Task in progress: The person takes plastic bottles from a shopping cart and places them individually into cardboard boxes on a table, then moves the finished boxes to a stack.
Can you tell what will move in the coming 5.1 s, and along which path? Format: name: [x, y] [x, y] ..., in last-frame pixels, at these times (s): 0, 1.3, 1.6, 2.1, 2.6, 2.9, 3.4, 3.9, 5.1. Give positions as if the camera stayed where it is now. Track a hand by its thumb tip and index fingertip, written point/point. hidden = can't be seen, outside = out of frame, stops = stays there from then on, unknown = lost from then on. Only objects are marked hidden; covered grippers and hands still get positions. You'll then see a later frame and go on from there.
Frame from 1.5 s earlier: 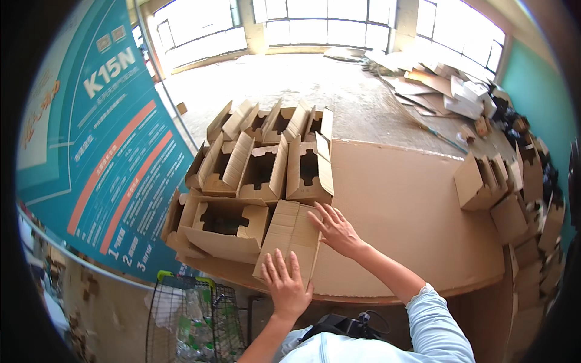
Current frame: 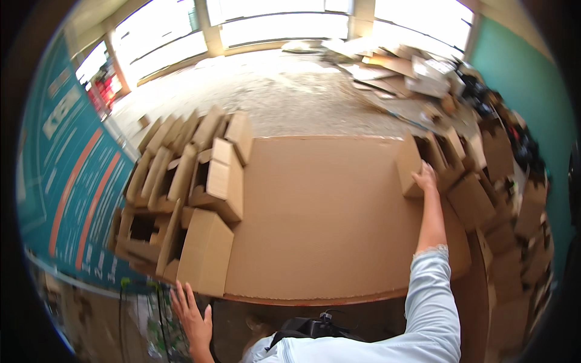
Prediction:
small brown cardboard box: [416, 165] [240, 276] [256, 274] [276, 260] [260, 266] [282, 273] [289, 272] [262, 272] [272, 276]
clear plastic bottle with green label: hidden [144, 338] [157, 338] [162, 341] [131, 329] [100, 313] [298, 267] hidden hidden
left hand: [208, 310]/[186, 284] [152, 348]/[149, 345] [169, 357]/[162, 351] outside/[161, 358] [141, 352]/[128, 350] [87, 328]/[83, 315] [297, 287]/[294, 253] [290, 284]/[290, 268] [256, 302]/[265, 272]
right hand: [410, 174]/[421, 159] [294, 280]/[289, 274] [313, 286]/[309, 281] [321, 282]/[322, 272] [311, 293]/[309, 293] [331, 292]/[330, 292] [327, 294]/[327, 292] [305, 298]/[299, 279] [302, 291]/[283, 265]

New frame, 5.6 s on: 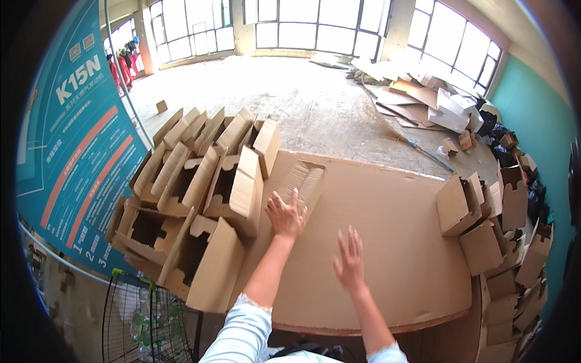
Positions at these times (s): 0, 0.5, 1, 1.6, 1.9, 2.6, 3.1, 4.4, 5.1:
small brown cardboard box: [300, 192] [291, 149] stops
small brown cardboard box: [457, 205] [457, 205] [457, 205] [436, 210] [355, 231] [320, 295] [330, 310] [310, 314] [284, 308]
clear plastic bottle with green label: hidden hidden hidden hidden hidden [155, 300] [160, 301] [260, 307] [293, 313]
left hand: [302, 210]/[293, 191] [294, 163]/[280, 149] [329, 313]/[341, 292] [271, 327]/[271, 315] [240, 335]/[239, 327] [160, 323]/[157, 322] [168, 311]/[156, 307] [288, 340]/[280, 294] [280, 309]/[287, 301]
right hand: [334, 261]/[340, 235] [345, 306]/[351, 290] [455, 218]/[472, 204] [439, 224]/[442, 225] [373, 255]/[380, 255] [349, 334]/[347, 326] [351, 351]/[349, 343] [339, 332]/[336, 330] [318, 335]/[314, 329]

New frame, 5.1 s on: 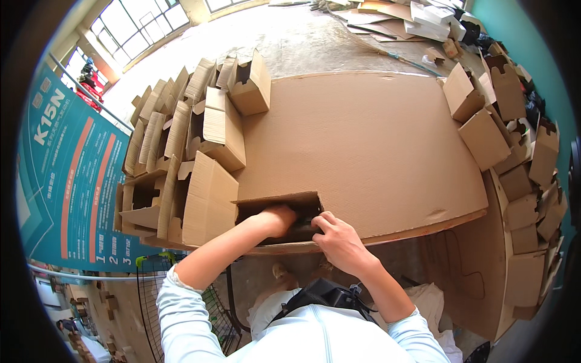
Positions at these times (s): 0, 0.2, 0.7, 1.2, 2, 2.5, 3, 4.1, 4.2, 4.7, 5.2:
small brown cardboard box: [278, 221] [286, 217] [280, 220] [280, 205] [262, 117] [256, 124] stops
small brown cardboard box: [486, 139] [486, 139] [486, 139] [486, 139] [486, 139] [486, 139] [490, 138] [324, 187] [332, 189] [353, 200] [330, 200]
clear plastic bottle with green label: hidden hidden hidden hidden hidden hidden hidden [186, 306] [186, 306] [208, 300] [190, 312]
left hand: [285, 231]/[291, 222] [273, 236]/[268, 205] [259, 222]/[243, 198] [267, 219]/[261, 189] [237, 278]/[231, 260] [268, 253]/[269, 245] [307, 234]/[309, 217] [176, 314]/[174, 311] [189, 314]/[185, 311] [207, 306]/[205, 302] [203, 322]/[194, 321]
right hand: [325, 248]/[319, 241] [326, 245]/[329, 216] [314, 221]/[319, 186] [305, 228]/[299, 197] [249, 133]/[268, 112] [263, 185]/[256, 157] [499, 147]/[503, 135] [359, 181]/[358, 175] [367, 188]/[365, 180] [370, 205]/[381, 185] [361, 212]/[359, 192]

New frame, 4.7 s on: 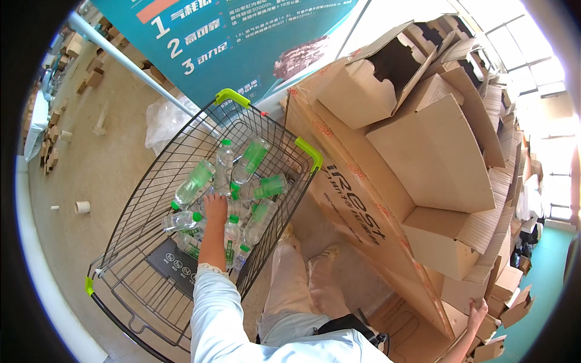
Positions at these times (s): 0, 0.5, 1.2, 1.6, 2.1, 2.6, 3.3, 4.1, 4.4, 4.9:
small brown cardboard box: [468, 290] [468, 283] [468, 283] [466, 274] [465, 276] [469, 283] [461, 273] [461, 256] [466, 235] [466, 233]
clear plastic bottle with green label: [234, 207] [208, 211] [522, 308] [459, 274] [449, 269] [470, 285] hidden hidden hidden hidden
left hand: [221, 206]/[222, 199] [210, 231]/[194, 219] [502, 328]/[520, 288] [449, 279]/[458, 261] [443, 271]/[444, 259] [456, 300]/[466, 278] [454, 274]/[475, 258] [464, 244]/[476, 233] [448, 284]/[467, 274] [366, 293]/[383, 278]
right hand: [469, 301]/[477, 296] [467, 302]/[477, 293] [461, 303]/[461, 304] [458, 298]/[459, 298] [459, 299]/[459, 298] [461, 304]/[481, 292] [458, 292]/[477, 276] [452, 281]/[475, 266] [461, 258]/[480, 250] [450, 244]/[477, 244]

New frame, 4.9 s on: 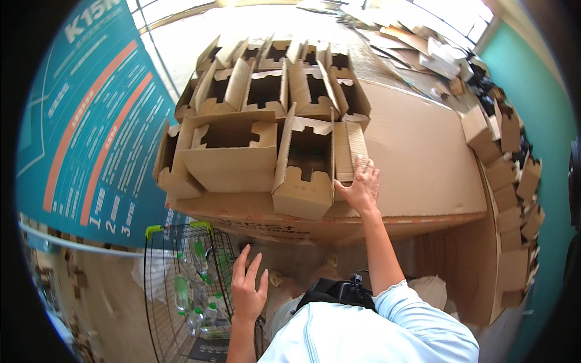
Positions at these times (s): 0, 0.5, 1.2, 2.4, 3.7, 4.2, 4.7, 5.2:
large brown cardboard box: [508, 129] [508, 129] [511, 130] [471, 129] [433, 177] [428, 174] [420, 170] [439, 169]
clear plastic bottle with green label: hidden hidden hidden hidden [227, 262] [224, 269] [182, 289] [445, 141]
left hand: [266, 273]/[261, 256] [352, 254]/[360, 240] [381, 217]/[382, 201] [387, 213]/[389, 198] [225, 270]/[217, 261] [231, 278]/[217, 273] [177, 285]/[174, 280] [463, 173]/[447, 130]
right hand: [335, 183]/[363, 156] [348, 212]/[357, 177] [490, 129]/[492, 117] [471, 160]/[469, 154] [461, 193]/[462, 186] [450, 203]/[452, 197] [437, 199]/[439, 195] [435, 201]/[435, 199]

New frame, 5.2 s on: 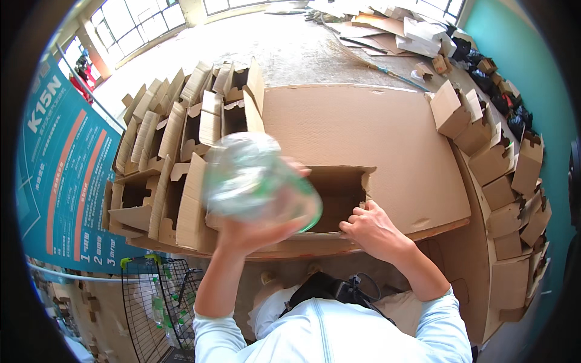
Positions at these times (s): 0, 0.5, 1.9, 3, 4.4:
large brown cardboard box: [322, 201] [305, 213] [363, 196] [330, 204] [307, 208]
clear plastic bottle with green label: [257, 184] [318, 218] hidden hidden hidden
clear plastic bottle with green label: [169, 279] [169, 279] [169, 279] [144, 298] [315, 216]
left hand: [301, 230]/[282, 156] [301, 232]/[305, 215] [173, 289]/[172, 288] [157, 299]/[153, 302] [309, 241]/[308, 227]
right hand: [348, 234]/[349, 231] [348, 239]/[351, 237] [408, 214]/[406, 207] [380, 224]/[377, 217] [342, 234]/[351, 227]

